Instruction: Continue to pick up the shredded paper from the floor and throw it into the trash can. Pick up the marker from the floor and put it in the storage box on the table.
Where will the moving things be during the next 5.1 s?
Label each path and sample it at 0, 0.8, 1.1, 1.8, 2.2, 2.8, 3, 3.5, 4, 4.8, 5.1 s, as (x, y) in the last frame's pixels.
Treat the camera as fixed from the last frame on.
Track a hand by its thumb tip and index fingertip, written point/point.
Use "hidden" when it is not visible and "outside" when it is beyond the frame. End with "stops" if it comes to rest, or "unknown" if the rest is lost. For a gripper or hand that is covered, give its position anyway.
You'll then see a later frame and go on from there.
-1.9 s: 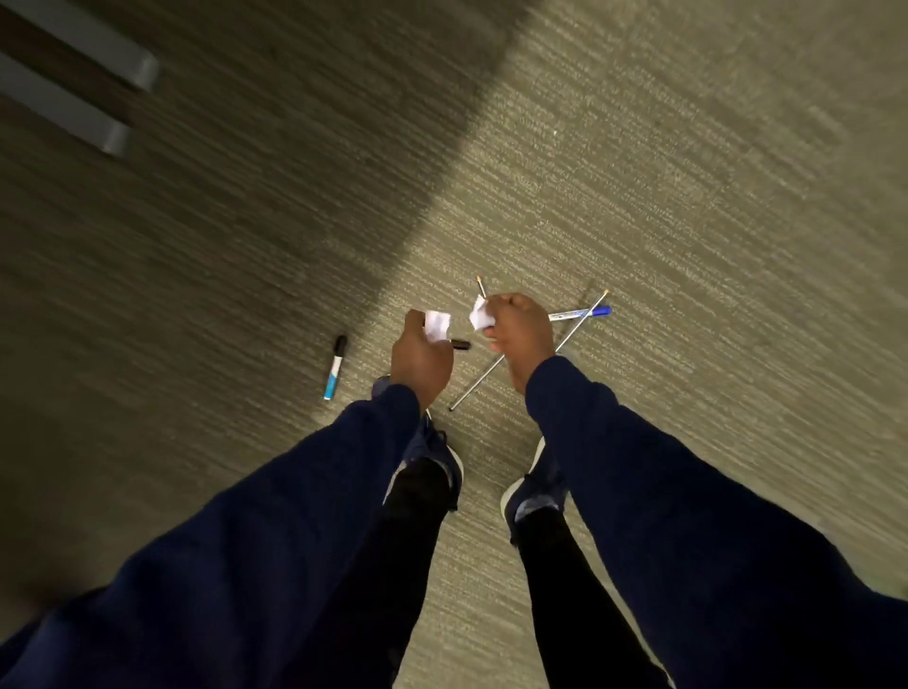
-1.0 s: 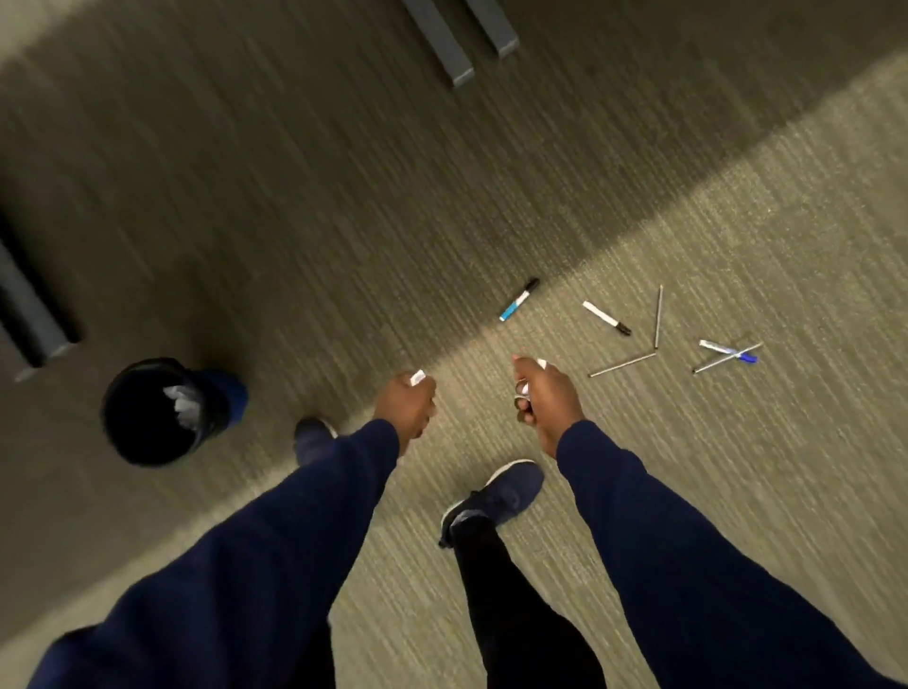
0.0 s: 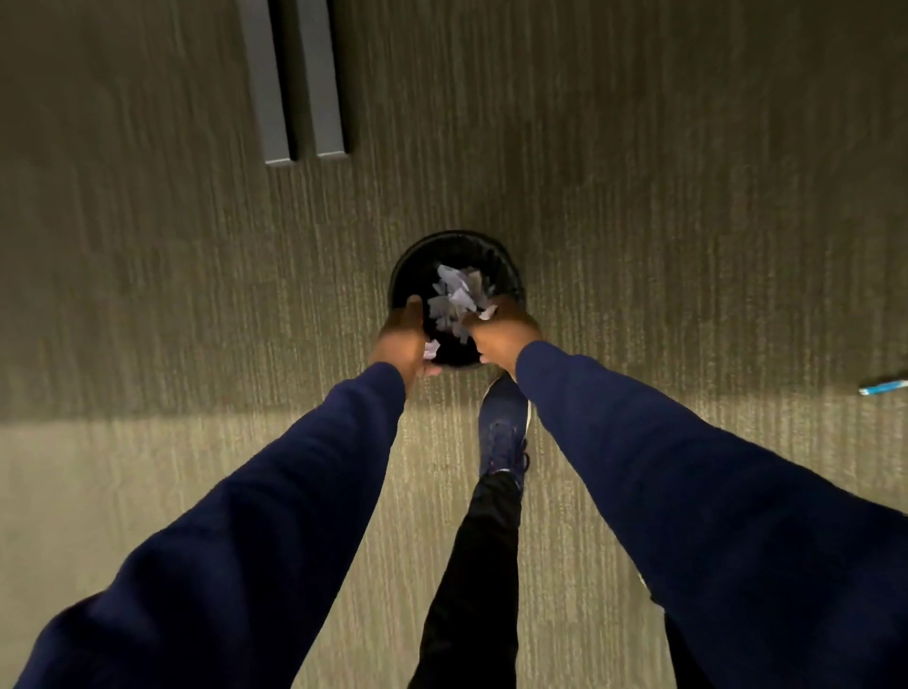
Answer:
teal marker with black cap: (890, 386) (890, 386) (890, 386) (890, 386) (890, 386) (899, 378) (890, 376) outside outside outside outside
left hand: (416, 300)/(430, 314) (724, 355)/(675, 367) outside outside outside (898, 400)/(883, 378) (900, 388)/(883, 367) outside outside outside outside
right hand: (464, 316)/(475, 309) (758, 411)/(763, 388) outside outside outside outside outside outside outside outside unknown

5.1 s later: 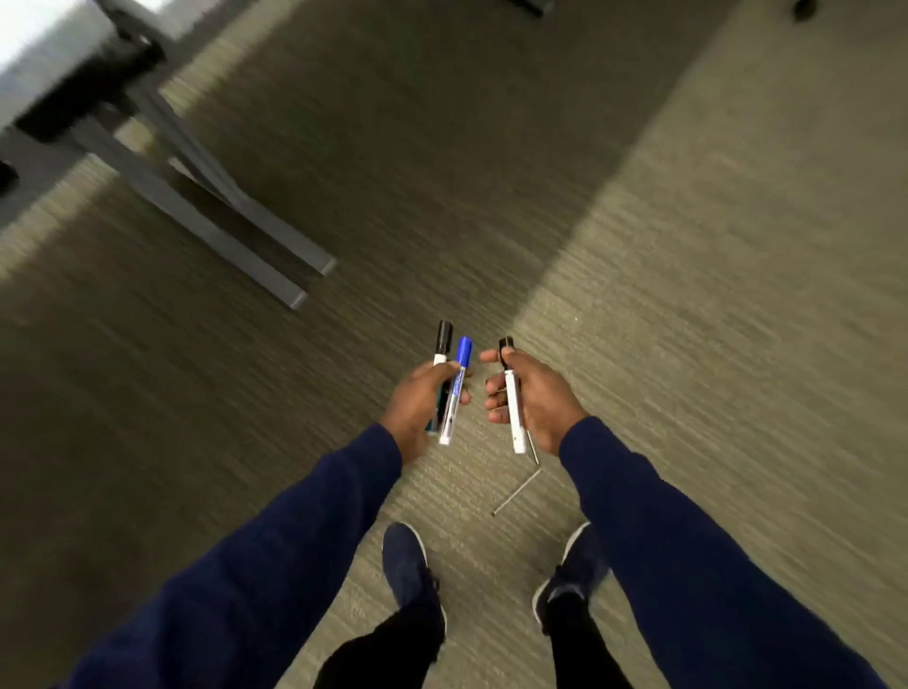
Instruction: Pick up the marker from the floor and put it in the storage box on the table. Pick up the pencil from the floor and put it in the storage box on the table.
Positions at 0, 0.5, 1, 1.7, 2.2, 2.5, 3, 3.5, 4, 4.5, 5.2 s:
teal marker with black cap: (438, 374) outside outside outside outside outside outside hidden hidden hidden hidden
white marker with black cap: (512, 395) (264, 342) outside outside outside outside outside outside outside stops
white marker with blue cap: (455, 391) (96, 356) outside outside outside outside outside outside outside outside outside
left hand: (455, 365)/(470, 375) (80, 302)/(147, 308) outside outside outside outside outside outside outside outside outside
right hand: (504, 349)/(480, 358) (237, 276)/(198, 294) outside outside outside outside outside outside outside outside outside

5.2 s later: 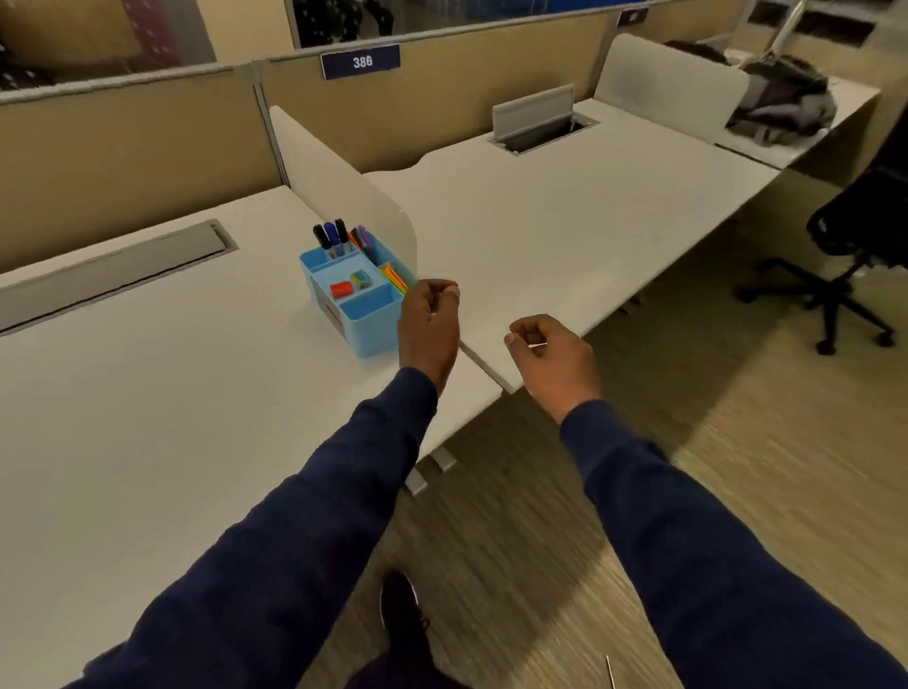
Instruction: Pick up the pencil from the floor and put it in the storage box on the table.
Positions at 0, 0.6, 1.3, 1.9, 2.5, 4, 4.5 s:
black and silver striped pencil: hidden outside outside outside outside outside (768, 639)
black and silver striped pencil: hidden outside outside outside outside outside (749, 638)
black and silver striped pencil: hidden outside outside outside outside outside (774, 625)
left hand: (452, 285)/(458, 284) (712, 525)/(701, 533) (780, 638)/(761, 647) outside outside (666, 684)/outside (770, 623)/(773, 643)
right hand: (511, 334)/(513, 329) (834, 605)/(829, 605) outside outside outside outside (779, 607)/(781, 621)

